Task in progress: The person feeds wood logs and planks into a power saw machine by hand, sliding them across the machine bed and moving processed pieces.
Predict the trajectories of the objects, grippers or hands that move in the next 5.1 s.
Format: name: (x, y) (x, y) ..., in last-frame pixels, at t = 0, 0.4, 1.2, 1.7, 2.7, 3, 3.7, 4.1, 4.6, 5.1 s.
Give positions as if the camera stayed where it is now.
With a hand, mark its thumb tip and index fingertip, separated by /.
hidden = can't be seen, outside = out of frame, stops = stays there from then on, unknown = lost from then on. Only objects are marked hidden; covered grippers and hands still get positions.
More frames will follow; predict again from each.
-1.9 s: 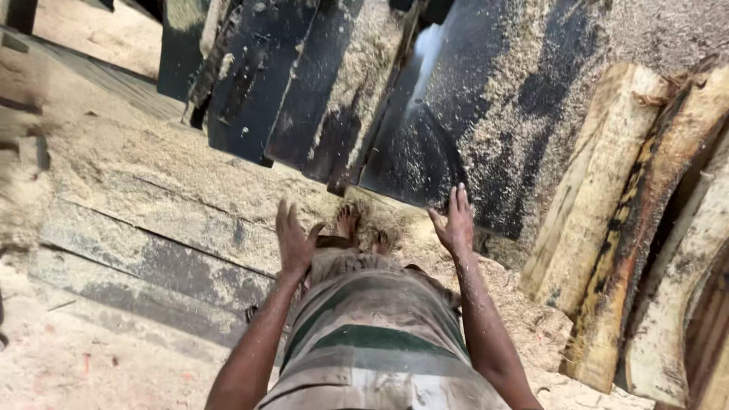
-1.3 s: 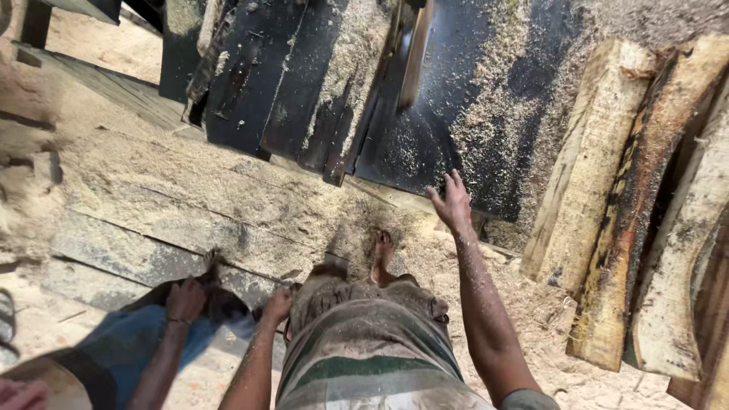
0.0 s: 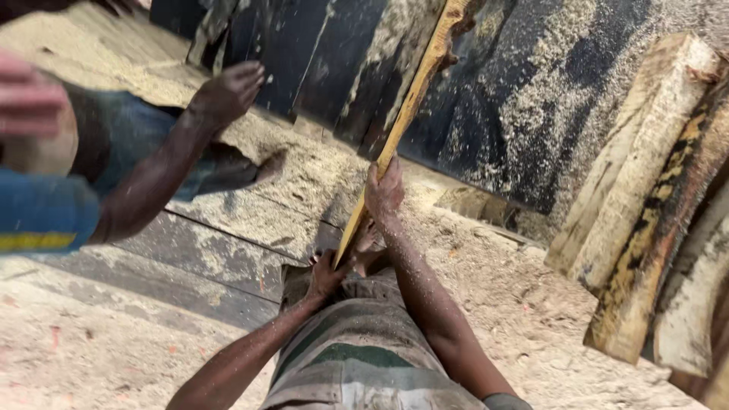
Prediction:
thin yellow-brown wood strip: (408, 114) (422, 80) (429, 65) (424, 41) hidden hidden hidden hidden hidden hidden
curved slab with orange and black bark: (666, 216) (666, 216) (666, 216) (666, 216) (666, 216) (666, 216) (598, 206) (518, 188) (473, 153) (469, 124)
left hand: (353, 259)/(342, 255) (371, 221)/(351, 205) (416, 117)/(405, 76) (428, 69)/(415, 21) (371, 240)/(374, 232) (420, 238)/(417, 229) (591, 266)/(559, 268) (447, 285)/(419, 249) (416, 260)/(394, 246) (424, 241)/(404, 232)
right hand: (375, 162)/(394, 152) (393, 119)/(412, 105) (389, 161)/(410, 142) (380, 132)/(414, 100) (458, 253)/(490, 240) (574, 392)/outside (540, 305)/(534, 305) (497, 235)/(502, 232) (436, 184)/(478, 181) (429, 171)/(469, 146)

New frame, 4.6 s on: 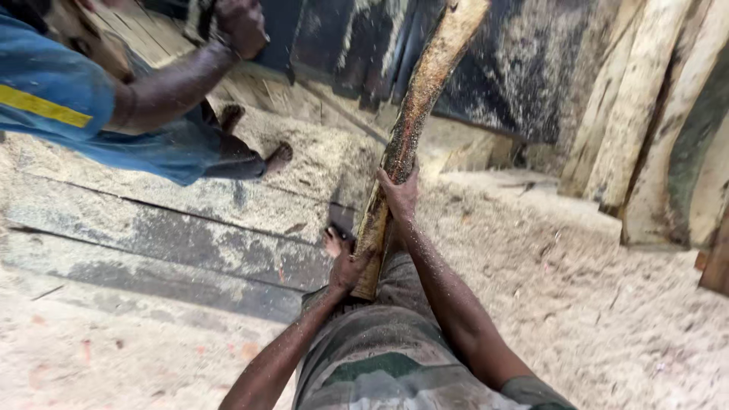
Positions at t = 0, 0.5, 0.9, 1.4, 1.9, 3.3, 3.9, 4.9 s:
curved slab with orange and black bark: (412, 131) (402, 102) (406, 74) (402, 55) (396, 61) outside hidden (473, 39)
left hand: (373, 249)/(354, 238) (379, 229)/(361, 223) (394, 207)/(365, 177) (398, 141)/(374, 108) (402, 168)/(377, 123) (382, 57)/(369, 25) (335, 217)/(322, 209) (372, 226)/(369, 215)
right hand: (376, 170)/(420, 158) (367, 158)/(398, 126) (376, 133)/(420, 99) (385, 77)/(424, 43) (401, 100)/(415, 79) outside outside (451, 77)/(494, 35)

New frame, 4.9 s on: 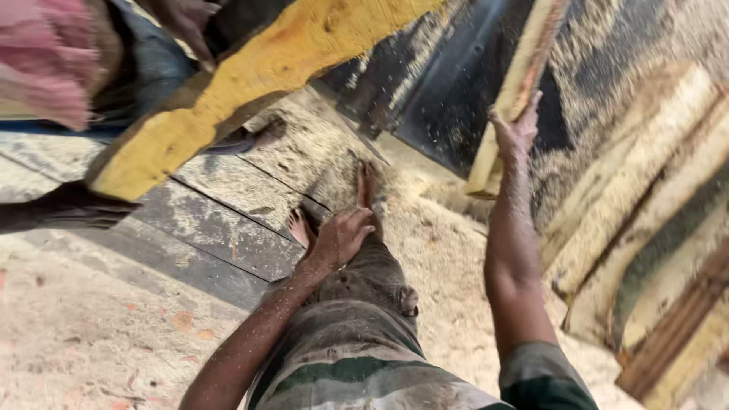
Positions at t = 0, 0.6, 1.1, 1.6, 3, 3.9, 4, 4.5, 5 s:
curved slab with orange and black bark: (522, 85) (409, 147) (471, 113) (505, 91) (461, 119) (461, 48) (461, 48) hidden hidden
flat yellow plank with knots: (268, 71) (268, 71) (268, 71) (268, 71) (268, 71) (268, 71) (530, 192) (470, 201) (415, 182)
left hand: (373, 226)/(371, 214) (353, 269)/(352, 253) (409, 236)/(432, 217) (518, 235)/(537, 197) (398, 185)/(417, 164) (399, 168)/(406, 147) (404, 210)/(408, 200) (391, 247)/(388, 240) (314, 289)/(302, 277)
right hand: (491, 111)/(543, 89) (352, 236)/(397, 217) (390, 206)/(427, 185) (422, 171)/(468, 154) (437, 178)/(445, 161) (473, 228)/(518, 245) (470, 232)/(509, 246) (402, 270)/(417, 258) (386, 241)/(404, 226)

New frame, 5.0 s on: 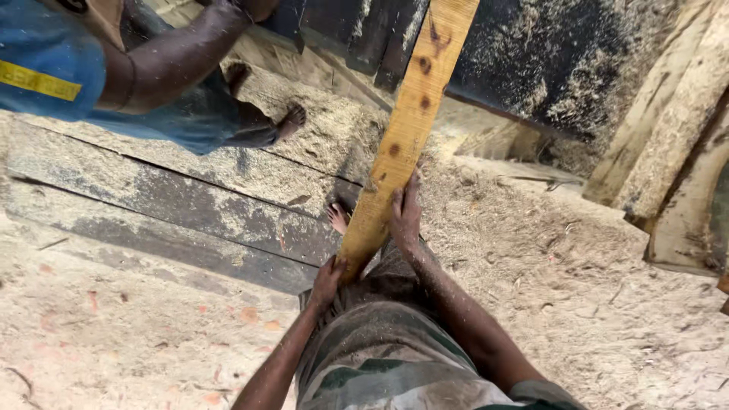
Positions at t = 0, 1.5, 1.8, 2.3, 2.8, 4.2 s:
curved slab with orange and black bark: hidden (603, 27) (553, 51) (440, 103) (408, 68) (373, 11)
flat yellow plank with knots: (410, 125) (423, 5) outside hidden hidden hidden
left hand: (343, 257)/(333, 250) (382, 98)/(384, 116) (406, 103)/(399, 91) (381, 242)/(373, 229) (359, 230)/(353, 223) (367, 137)/(361, 111)
right hand: (396, 193)/(412, 174) (553, 90)/(605, 76) (513, 111)/(559, 88) (402, 168)/(429, 150) (367, 129)/(397, 118) (380, 105)/(390, 87)

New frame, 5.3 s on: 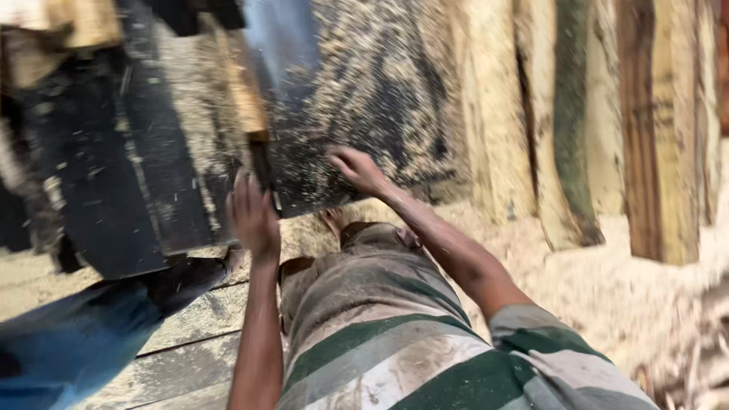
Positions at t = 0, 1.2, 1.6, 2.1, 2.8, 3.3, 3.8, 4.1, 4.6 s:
thick pale split log: (492, 108) (448, 123) (391, 160) (319, 124) (286, 35) (292, 12) outside outside outside
left hand: (265, 200)/(249, 181) (398, 202)/(383, 196) (377, 272)/(353, 249) (327, 238)/(309, 227) (299, 111)/(269, 93) (316, 82)/(274, 60) (284, 88)/(268, 65) (285, 51)/(271, 24) (281, 86)/(268, 62)
right hand: (341, 163)/(336, 152) (407, 229)/(392, 232) (400, 217)/(410, 200) (338, 173)/(353, 155) (314, 61)/(333, 52) (317, 25)/(334, 17) (319, 40)/(330, 34) outside outside

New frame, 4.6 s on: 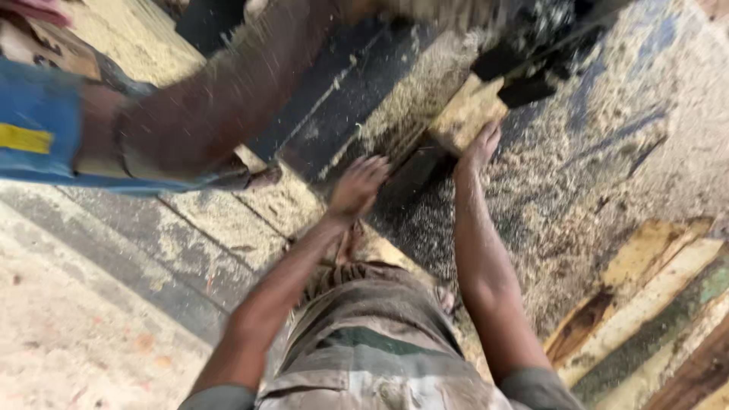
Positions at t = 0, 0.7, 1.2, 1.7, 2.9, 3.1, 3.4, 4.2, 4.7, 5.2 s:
thick pale split log: (469, 114) (556, 73) (477, 174) (396, 220) (420, 142) (419, 155) (433, 150) (450, 89) (465, 119) (479, 148)
left hand: (372, 180)/(382, 159) (250, 356)/(245, 370) (259, 265)/(250, 256) (331, 288)/(314, 242) (392, 219)/(376, 152) (352, 233)/(356, 195) (351, 215)/(365, 186) (409, 128)/(406, 94) (280, 224)/(276, 212) (287, 249)/(285, 234)
right hand: (495, 119)/(498, 121) (420, 184)/(451, 158) (460, 197)/(502, 200) (354, 230)/(418, 232) (407, 131)/(453, 140) (399, 215)/(413, 202) (414, 204)/(417, 199) (476, 100)/(474, 99) (542, 71)/(549, 76) (481, 167)/(519, 168)

